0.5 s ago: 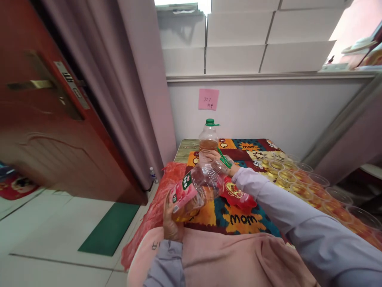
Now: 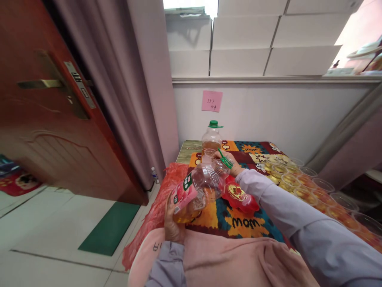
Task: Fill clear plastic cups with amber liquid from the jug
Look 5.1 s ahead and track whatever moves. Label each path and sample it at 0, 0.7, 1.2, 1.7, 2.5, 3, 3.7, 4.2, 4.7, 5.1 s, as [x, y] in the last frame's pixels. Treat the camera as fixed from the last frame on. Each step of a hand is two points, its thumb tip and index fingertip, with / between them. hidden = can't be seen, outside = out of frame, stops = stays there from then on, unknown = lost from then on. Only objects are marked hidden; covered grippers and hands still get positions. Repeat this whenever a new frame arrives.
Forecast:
clear jug with pink label: [198, 189] [197, 188] [198, 188] [199, 188] [208, 190] [206, 191] [200, 190] [198, 190] [205, 188] [199, 190]
clear plastic cup: [209, 155] [241, 183] stops
right hand: [212, 161]/[212, 162] [244, 186]/[243, 187] [243, 193]/[246, 174] [241, 188]/[248, 168] [229, 184]/[222, 173] [231, 180]/[224, 174] [239, 174]/[227, 171] [235, 176]/[221, 177] stops

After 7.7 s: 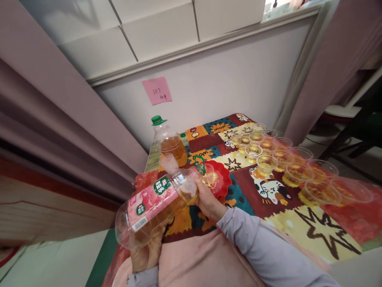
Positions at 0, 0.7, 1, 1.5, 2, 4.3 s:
clear jug with pink label: [159, 204] [159, 204] [159, 203] [159, 204] [159, 203] [153, 210]
right hand: [194, 173]/[183, 181] [194, 173]/[183, 181] [194, 172]/[182, 182] [194, 172]/[182, 180] [194, 172]/[181, 181] [171, 204]/[175, 181]

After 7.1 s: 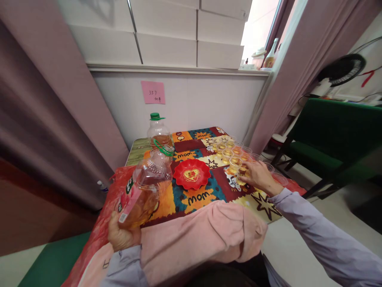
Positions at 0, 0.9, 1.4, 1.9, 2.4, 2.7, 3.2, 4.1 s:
clear plastic cup: [244, 173] [234, 166] stops
clear plastic cup: hidden hidden [154, 158] [153, 157] [154, 155] [151, 152] [189, 172] [191, 170]
left hand: [117, 209]/[121, 199] [113, 215]/[119, 204] [116, 216]/[114, 207] [117, 215]/[115, 208] [116, 215]/[116, 205] [115, 215]/[116, 206] [116, 213]/[121, 202] [117, 210]/[121, 201]
right hand: [239, 176]/[241, 165] [185, 164]/[184, 159] unknown

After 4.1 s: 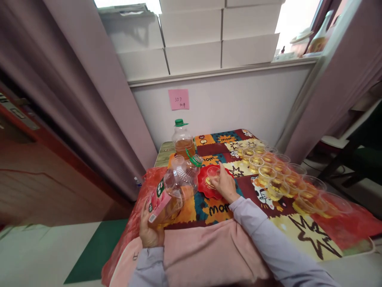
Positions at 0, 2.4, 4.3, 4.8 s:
right hand: [213, 179]/[218, 162] [205, 170]/[194, 174] stops

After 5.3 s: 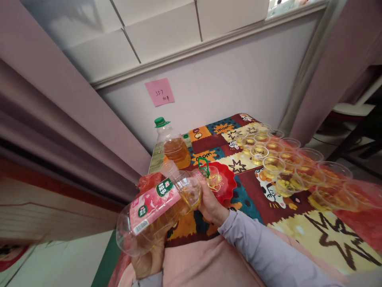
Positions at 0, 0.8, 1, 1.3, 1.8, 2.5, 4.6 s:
clear jug with pink label: [160, 206] [160, 206] [160, 206] [160, 207] [160, 207] [160, 207] [167, 213]
right hand: [197, 174]/[183, 180] [197, 174]/[184, 179] [198, 174]/[183, 181] [198, 174]/[183, 182] [198, 175]/[182, 182] [197, 175]/[183, 181] [214, 177]/[214, 165]

